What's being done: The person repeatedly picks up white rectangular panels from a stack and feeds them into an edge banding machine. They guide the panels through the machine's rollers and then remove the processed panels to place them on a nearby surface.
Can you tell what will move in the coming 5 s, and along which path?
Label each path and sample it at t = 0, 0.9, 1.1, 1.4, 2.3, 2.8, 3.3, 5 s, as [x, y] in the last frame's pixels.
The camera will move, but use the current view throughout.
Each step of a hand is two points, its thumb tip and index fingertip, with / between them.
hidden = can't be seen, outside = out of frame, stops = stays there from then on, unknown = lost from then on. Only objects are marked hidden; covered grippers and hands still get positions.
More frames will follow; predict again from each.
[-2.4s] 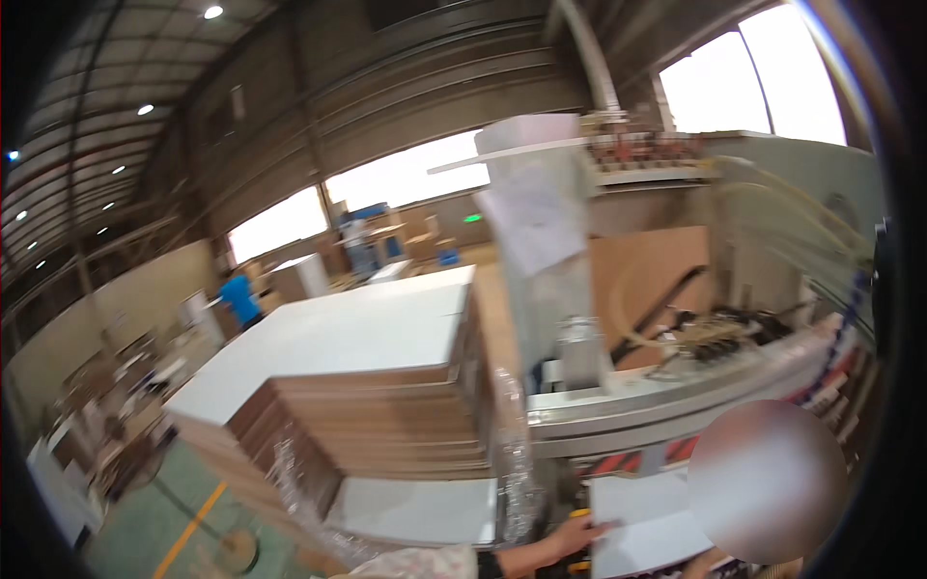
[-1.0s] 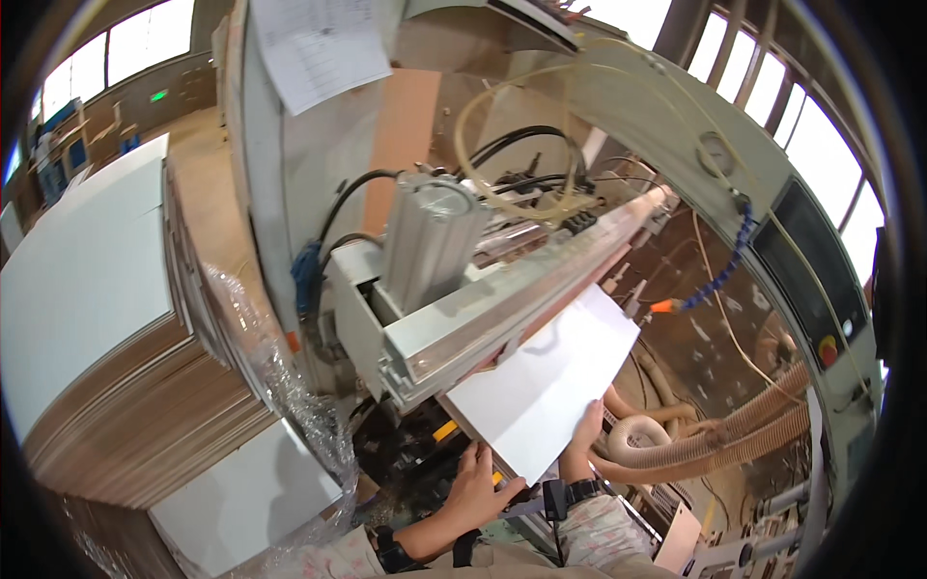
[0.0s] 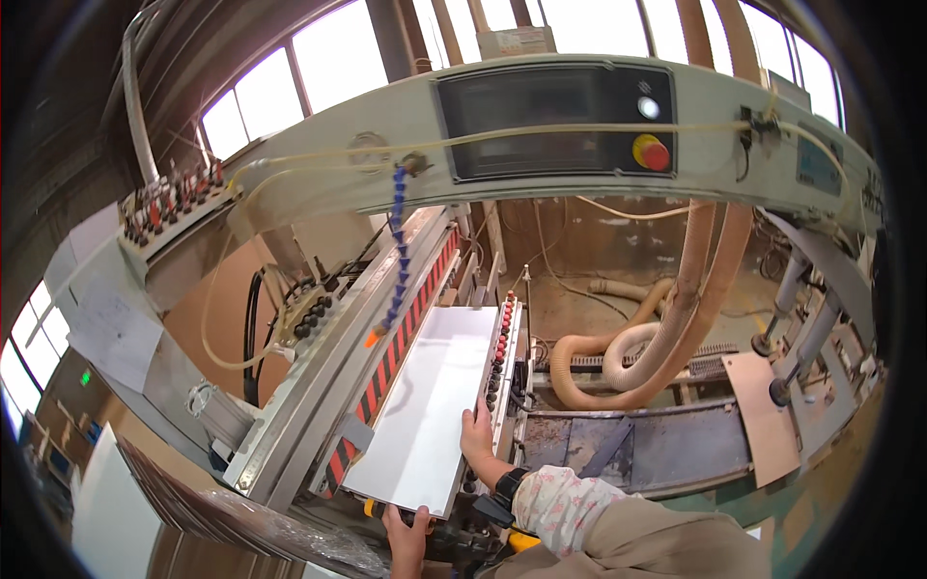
white rectangular panel: [427, 405] [454, 379] [453, 379] [454, 373] [448, 359] [450, 358] [442, 359] hidden
white rectangular panel: hidden hidden hidden hidden [488, 371] [491, 370] [485, 373] [718, 574]
left hand: [422, 511]/[395, 501] [468, 417]/[448, 417] [463, 419]/[447, 417] [461, 413]/[446, 408] [450, 407]/[439, 397] [450, 399]/[438, 388] [439, 385]/[429, 378] [593, 515]/[578, 516]
right hand: [464, 413]/[478, 399] [536, 460]/[524, 464] [526, 466]/[515, 469] [497, 456]/[484, 461] [454, 396]/[467, 395] [461, 396]/[470, 390] [471, 392]/[462, 389] outside

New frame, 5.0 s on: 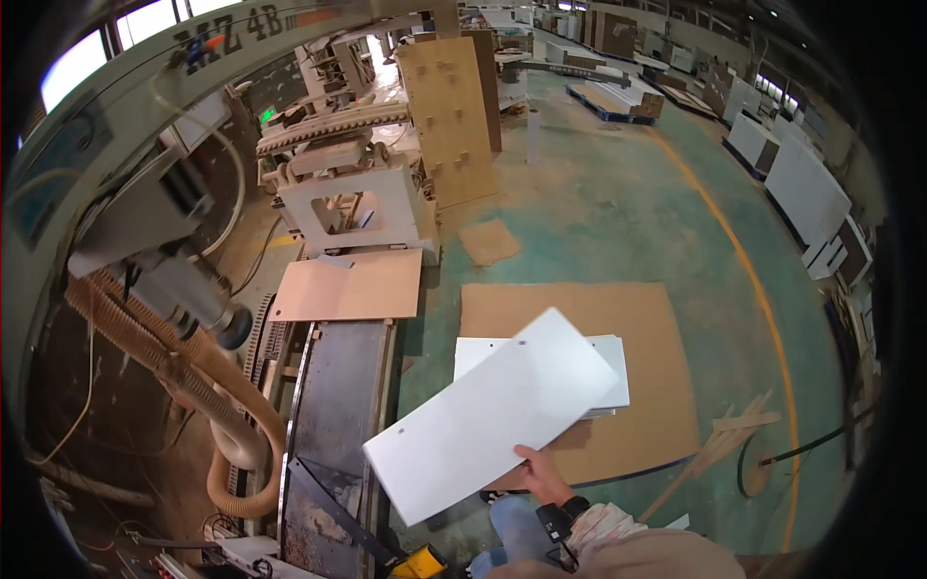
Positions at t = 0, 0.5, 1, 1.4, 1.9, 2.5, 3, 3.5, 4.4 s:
white rectangular panel: [492, 415] [547, 345] [424, 432] stops
left hand: outside [453, 410]/[455, 415] [443, 464]/[465, 467] outside/[459, 577] outside outside outside outside outside
right hand: [519, 449]/[521, 440] [562, 407]/[563, 403] [515, 412]/[503, 431] [484, 395]/[480, 404] outside outside outside outside outside

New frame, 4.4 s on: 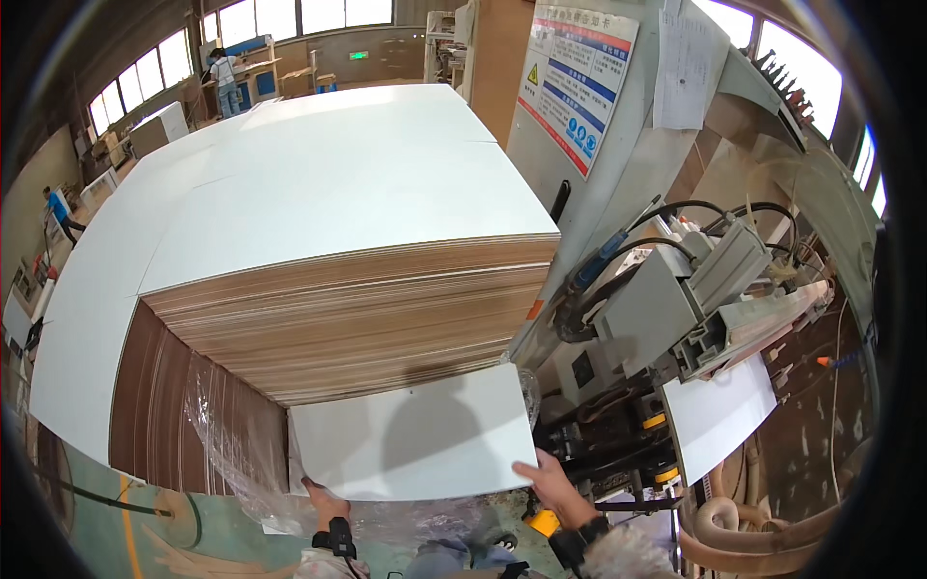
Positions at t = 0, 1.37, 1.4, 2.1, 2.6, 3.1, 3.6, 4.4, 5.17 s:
white rectangular panel: [413, 439] [727, 413] [726, 409] [735, 402] [729, 406] [734, 403] [730, 405] [719, 410] [742, 407]
left hand: [308, 476]/[323, 465] [644, 443]/[621, 437] [640, 440]/[620, 435] [662, 427]/[654, 424] [651, 431]/[644, 435] [668, 450]/[662, 424] [683, 457]/[674, 426] [584, 510]/[580, 499] [708, 504]/[697, 492]
right hand: [517, 463]/[515, 453] [745, 426]/[745, 439] [745, 423]/[745, 435] [750, 425]/[744, 423] [731, 436]/[733, 434] [739, 446]/[741, 438] [748, 438]/[746, 429] [745, 437]/[747, 432] [724, 425]/[735, 427]

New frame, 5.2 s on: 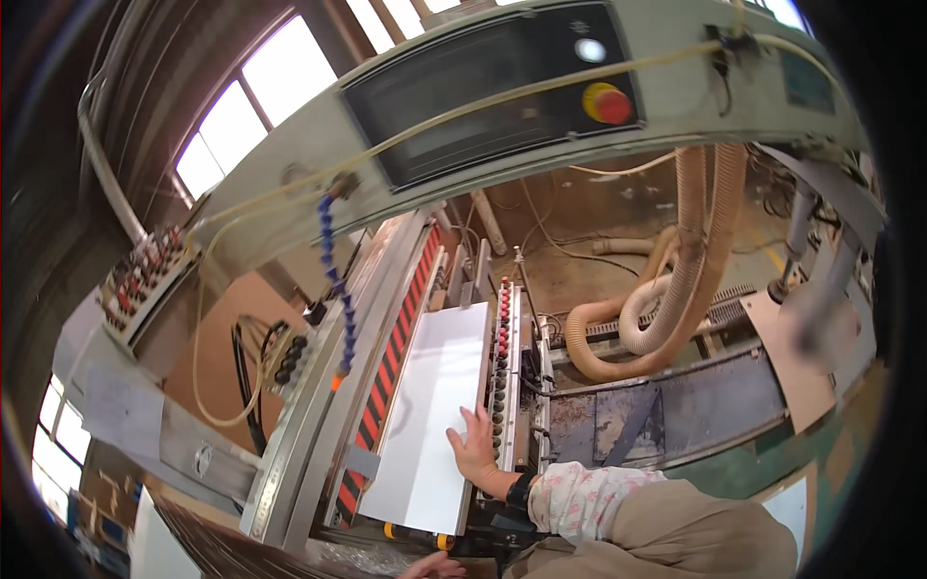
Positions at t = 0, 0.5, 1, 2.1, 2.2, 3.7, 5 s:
white rectangular panel: hidden hidden hidden [479, 375] [479, 376] [742, 535] [777, 505]
white rectangular panel: [430, 417] [427, 401] [430, 389] [412, 372] [412, 373] hidden [434, 435]
left hand: outside/[444, 554] [464, 430]/[446, 404] [463, 411]/[456, 380] [436, 383]/[410, 346] [437, 383]/[410, 346] [638, 516]/[631, 508] outside
right hand: [450, 433]/[465, 410] [511, 440]/[506, 439] [510, 464]/[503, 469] [470, 404]/[453, 404] [470, 403]/[454, 403] outside/[738, 571] [685, 526]/[676, 534]

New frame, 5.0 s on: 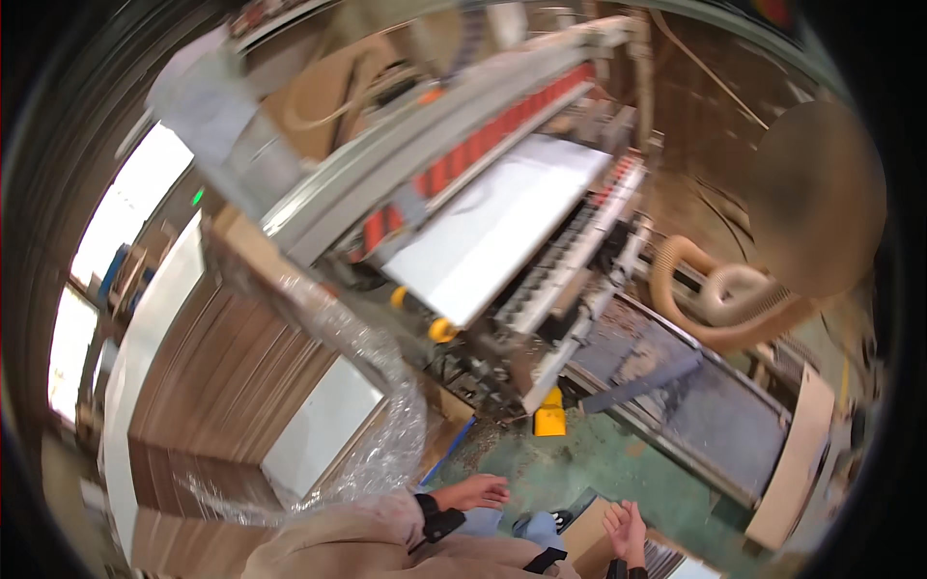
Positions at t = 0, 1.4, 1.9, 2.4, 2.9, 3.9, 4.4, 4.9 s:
white rectangular panel: [322, 430] [291, 422] [317, 383] [451, 289] [505, 204] [467, 202] [470, 220] [467, 230]
left hand: [502, 481]/[505, 486] [325, 470]/[345, 466] [345, 481]/[328, 476] [361, 412]/[363, 417] [415, 325]/[417, 336] [425, 297]/[429, 300] [440, 292]/[431, 285] [459, 306]/[431, 289]
right hand: [634, 505]/[621, 506] [371, 405]/[374, 405] [402, 383]/[410, 369] [623, 262]/[603, 257] [545, 209]/[581, 212] [562, 226]/[575, 217] [577, 212]/[576, 209] [564, 222]/[563, 224]

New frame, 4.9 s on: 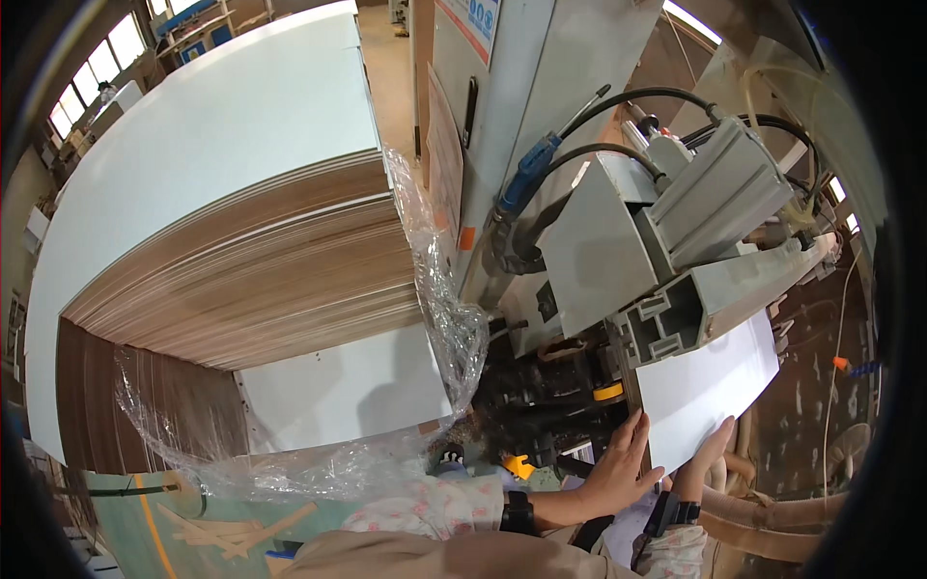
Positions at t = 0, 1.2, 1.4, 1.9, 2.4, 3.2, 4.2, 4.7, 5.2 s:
white rectangular panel: hidden hidden hidden hidden hidden [709, 355] outside outside outside
white rectangular panel: [705, 388] [753, 399] [770, 417] [783, 446] [799, 470] [805, 477] hidden hidden hidden
left hand: [660, 465]/[643, 414] [630, 463]/[628, 414] [623, 457]/[620, 408] [722, 433]/[734, 394] [708, 404]/[714, 387] [756, 375]/[770, 363] [688, 328]/[715, 337] [662, 556]/[682, 539] outside/[582, 566]
right hand: [731, 418]/[722, 405] [700, 404]/[715, 407] [695, 400]/[711, 407] [696, 414]/[693, 408] [654, 480]/[644, 468] [717, 409]/[699, 389] outside outside outside

